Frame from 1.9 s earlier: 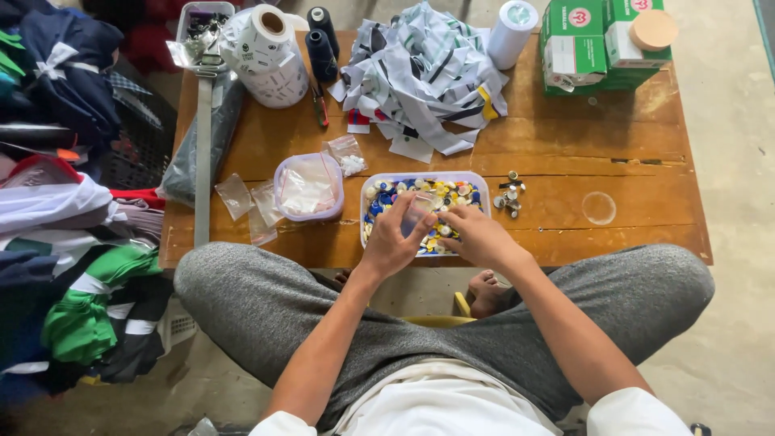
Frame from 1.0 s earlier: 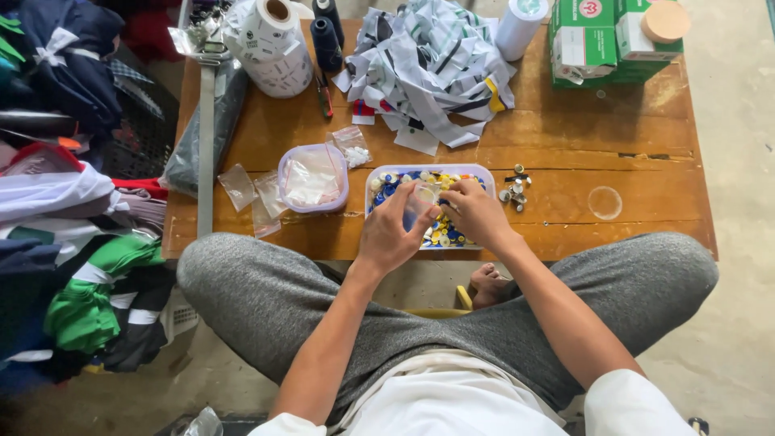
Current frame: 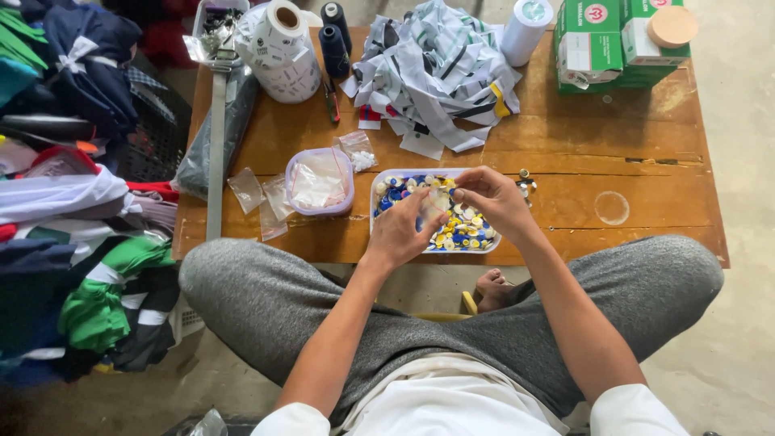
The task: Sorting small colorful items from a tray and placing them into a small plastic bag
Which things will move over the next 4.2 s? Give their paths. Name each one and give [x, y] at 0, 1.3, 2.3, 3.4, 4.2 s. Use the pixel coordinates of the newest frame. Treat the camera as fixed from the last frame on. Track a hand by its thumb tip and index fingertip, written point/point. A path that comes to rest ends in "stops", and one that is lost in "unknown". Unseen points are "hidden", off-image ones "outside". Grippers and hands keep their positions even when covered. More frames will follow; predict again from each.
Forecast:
small clear plastic bag with blue buttons: [434, 207] [420, 195] [421, 205] [437, 214] [421, 204]
right hand: [454, 197]/[454, 181] [468, 205]/[460, 196] [461, 221]/[457, 215] [451, 204]/[447, 197] [430, 233]/[432, 217]

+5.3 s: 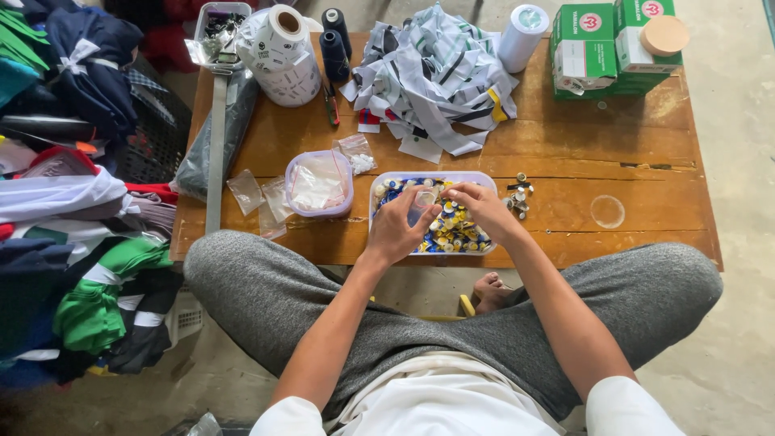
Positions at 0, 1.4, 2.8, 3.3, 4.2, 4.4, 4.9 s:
small clear plastic bag with blue buttons: [421, 205] [422, 205] [432, 218] [430, 214] [436, 208] stops
left hand: [440, 207]/[431, 195] [439, 207]/[430, 195] [448, 226]/[437, 209] [452, 227]/[437, 207] [438, 227]/[437, 207] [442, 227]/[438, 206] [443, 227]/[441, 202]
right hand: [449, 191]/[442, 188] [450, 209]/[440, 198] [445, 210]/[442, 203] [445, 214]/[441, 204] [455, 210]/[446, 200] stops

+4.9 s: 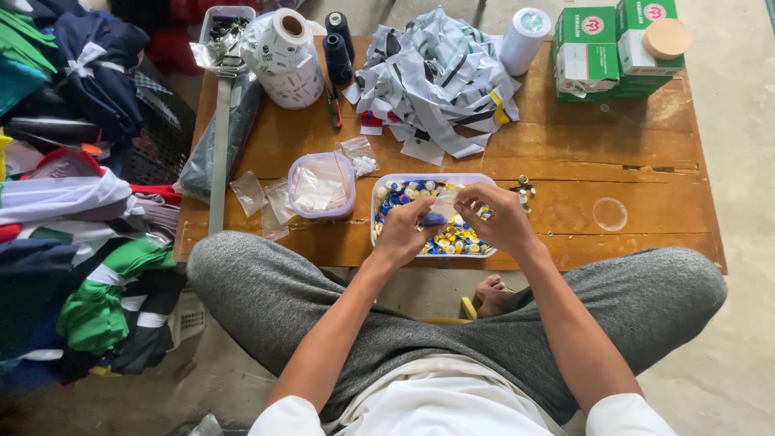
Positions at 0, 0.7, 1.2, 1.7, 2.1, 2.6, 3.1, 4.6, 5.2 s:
small clear plastic bag with blue buttons: [441, 211] [440, 210] [432, 210] [424, 204] [420, 203] [421, 203] [421, 204] [422, 206] [427, 206]
left hand: [445, 228]/[443, 204] [444, 231]/[442, 208] [450, 221]/[437, 193] [443, 207]/[430, 187] [443, 207]/[425, 181] [440, 205]/[421, 187] [441, 206]/[422, 189] [440, 207]/[424, 190] [443, 211]/[428, 193]
right hand: [458, 208]/[451, 198] [453, 209]/[450, 202] [443, 216]/[439, 211] [446, 243]/[447, 206] [444, 228]/[439, 205] [452, 201]/[442, 189] [452, 202]/[444, 190] [462, 187]/[449, 186] [450, 206]/[444, 199]

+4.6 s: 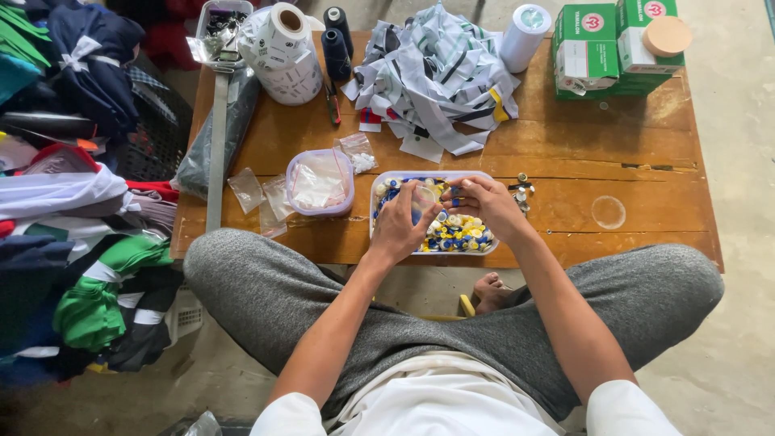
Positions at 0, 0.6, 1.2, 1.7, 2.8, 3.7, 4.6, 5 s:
small clear plastic bag with blue buttons: [421, 202] [426, 202] [433, 210] [433, 212] [432, 210] [435, 211] stops
left hand: [440, 204]/[423, 187] [443, 208]/[427, 190] [446, 220]/[433, 197] [446, 219]/[435, 201] [445, 217]/[434, 202] [446, 220]/[435, 204] stops
right hand: [461, 183]/[449, 182] [450, 203]/[443, 196] [445, 205]/[442, 192] [450, 203]/[449, 191] [464, 195]/[452, 185] [453, 211]/[441, 190] [445, 207]/[446, 194] [445, 209]/[438, 197]

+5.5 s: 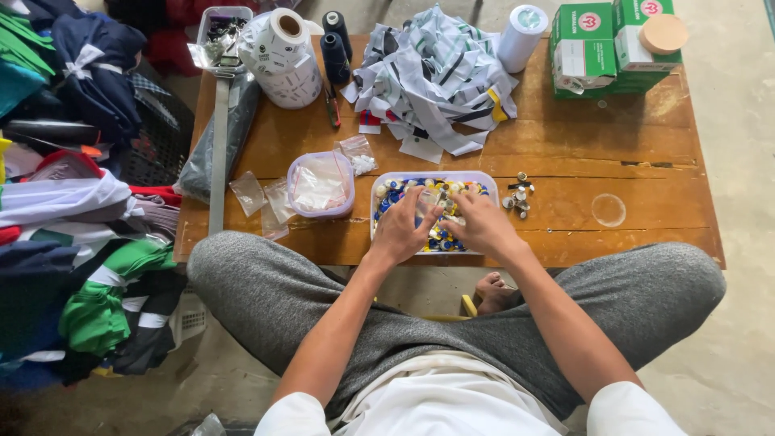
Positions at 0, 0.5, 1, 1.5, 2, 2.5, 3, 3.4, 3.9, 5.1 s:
right hand: [446, 226]/[449, 200] [441, 226]/[439, 205] [446, 211]/[439, 179] [459, 204]/[444, 184] [464, 244]/[463, 206] [450, 249]/[457, 211] [449, 233]/[456, 206] [444, 210]/[444, 181] [465, 205]/[454, 182] [457, 209]/[453, 202]

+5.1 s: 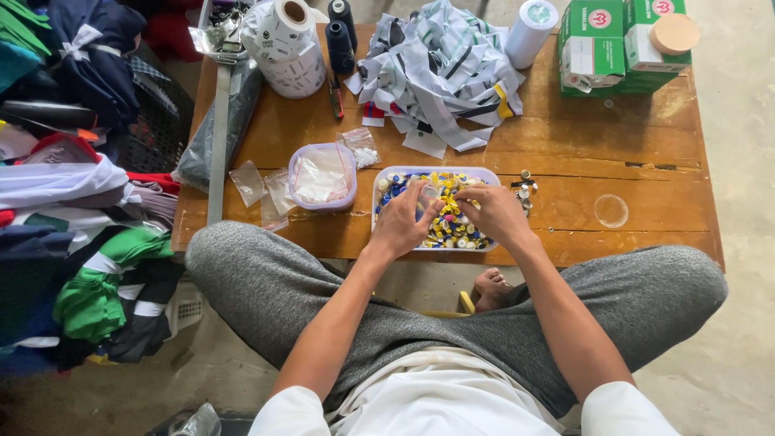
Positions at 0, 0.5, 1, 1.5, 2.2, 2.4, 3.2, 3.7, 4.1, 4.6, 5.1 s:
small clear plastic bag with blue buttons: [426, 201] [433, 204] [439, 208] [440, 207] [439, 206] [440, 203] [443, 206] [441, 207] [441, 208] [435, 211] [427, 201]
left hand: [442, 203]/[432, 192] [446, 210]/[435, 195] [450, 217]/[441, 199] [447, 225]/[445, 195] [445, 223]/[443, 192] [444, 219]/[445, 199] [450, 224]/[451, 200] [449, 225]/[446, 200] [451, 223]/[446, 207] [447, 222]/[442, 208] [449, 210]/[429, 195]
right hand: [460, 205]/[456, 198] [460, 193]/[456, 181] [447, 202]/[446, 193] [455, 204]/[454, 196] [456, 203]/[451, 193] [457, 202]/[452, 191] [457, 201]/[454, 192] [457, 205]/[447, 191] [457, 204]/[451, 195] [452, 207]/[447, 200] [454, 193]/[449, 181]

